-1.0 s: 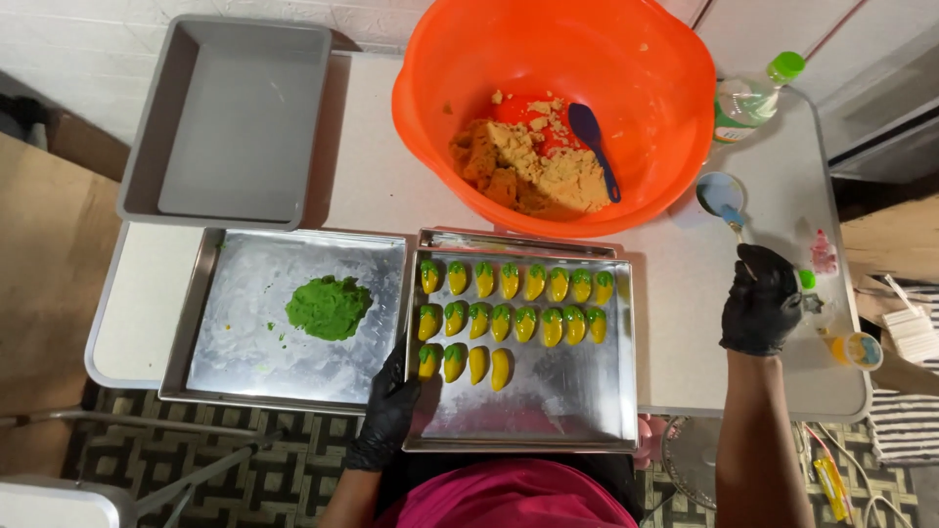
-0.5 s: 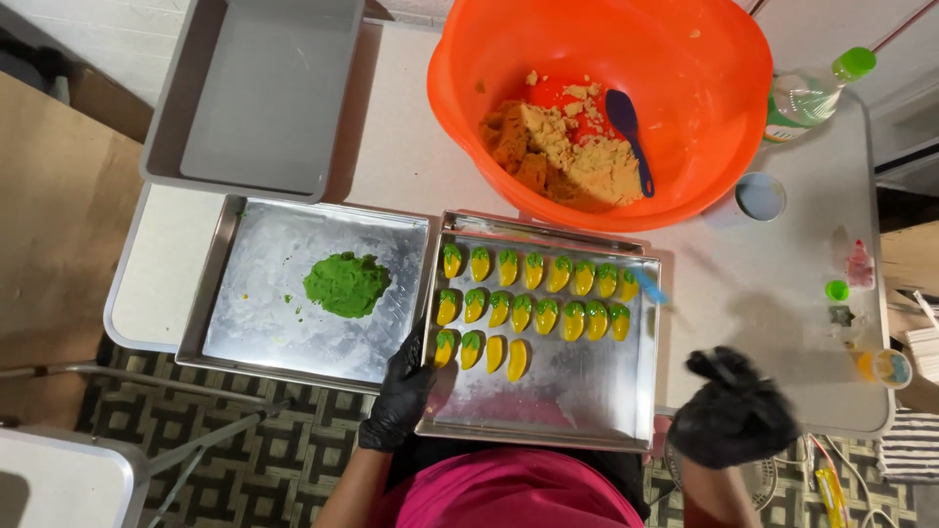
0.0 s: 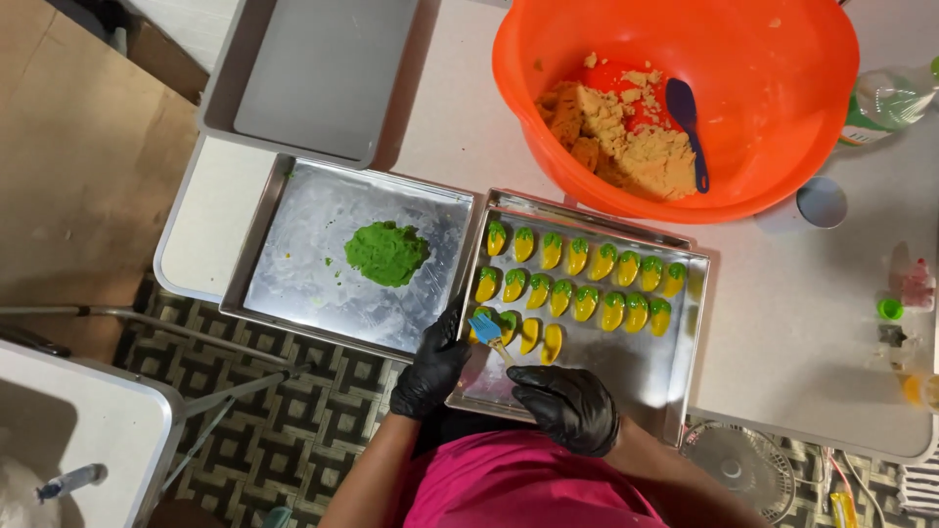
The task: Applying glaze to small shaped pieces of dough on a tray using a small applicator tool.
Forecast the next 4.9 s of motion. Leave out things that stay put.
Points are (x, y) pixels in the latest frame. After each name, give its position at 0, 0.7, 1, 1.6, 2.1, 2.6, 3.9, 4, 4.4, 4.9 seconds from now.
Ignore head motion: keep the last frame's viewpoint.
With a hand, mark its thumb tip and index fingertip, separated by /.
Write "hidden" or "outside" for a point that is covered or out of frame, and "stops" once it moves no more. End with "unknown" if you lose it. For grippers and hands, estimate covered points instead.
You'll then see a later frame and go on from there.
small pastry brush with blue silicone head: (502, 351) (498, 377) (498, 351) (501, 374) (502, 372) (526, 371) (802, 273) (710, 305) (555, 325) (559, 319)
right hand: (518, 390)/(509, 382) (513, 400)/(507, 385) (518, 400)/(512, 385) (525, 419)/(515, 407) (535, 418)/(520, 408) (569, 409)/(561, 400) (852, 330)/(860, 327) (789, 364)/(783, 351) (612, 313)/(616, 306) (607, 311)/(614, 303)

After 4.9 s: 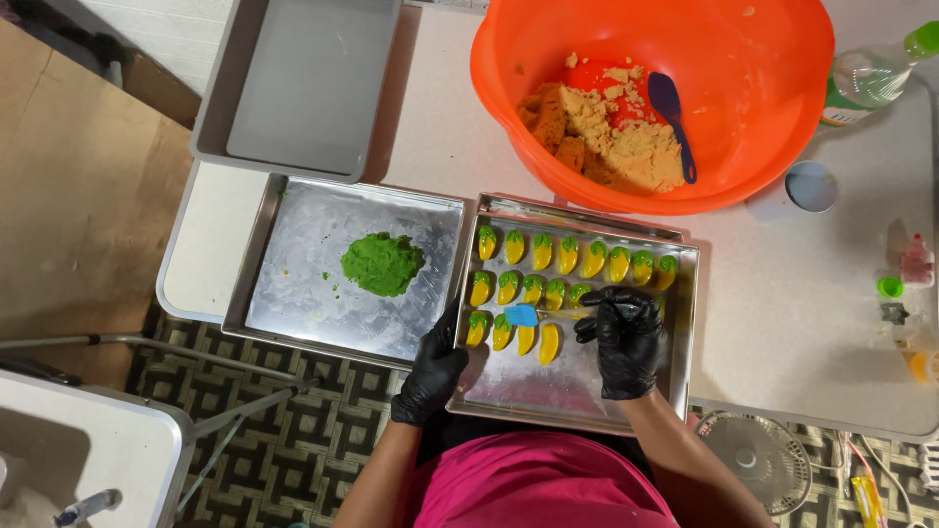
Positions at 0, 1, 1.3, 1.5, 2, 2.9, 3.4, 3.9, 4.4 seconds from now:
small pastry brush with blue silicone head: (552, 314) (537, 327) (541, 325) (556, 313) (597, 315) (513, 301) (531, 309) (532, 323) (552, 307)
right hand: (598, 303)/(605, 295) (568, 300)/(573, 286) (575, 302)/(581, 290) (586, 306)/(592, 293) (667, 296)/(672, 288) (543, 318)/(547, 311) (552, 340)/(552, 335) (556, 354)/(553, 345) (582, 346)/(574, 331)

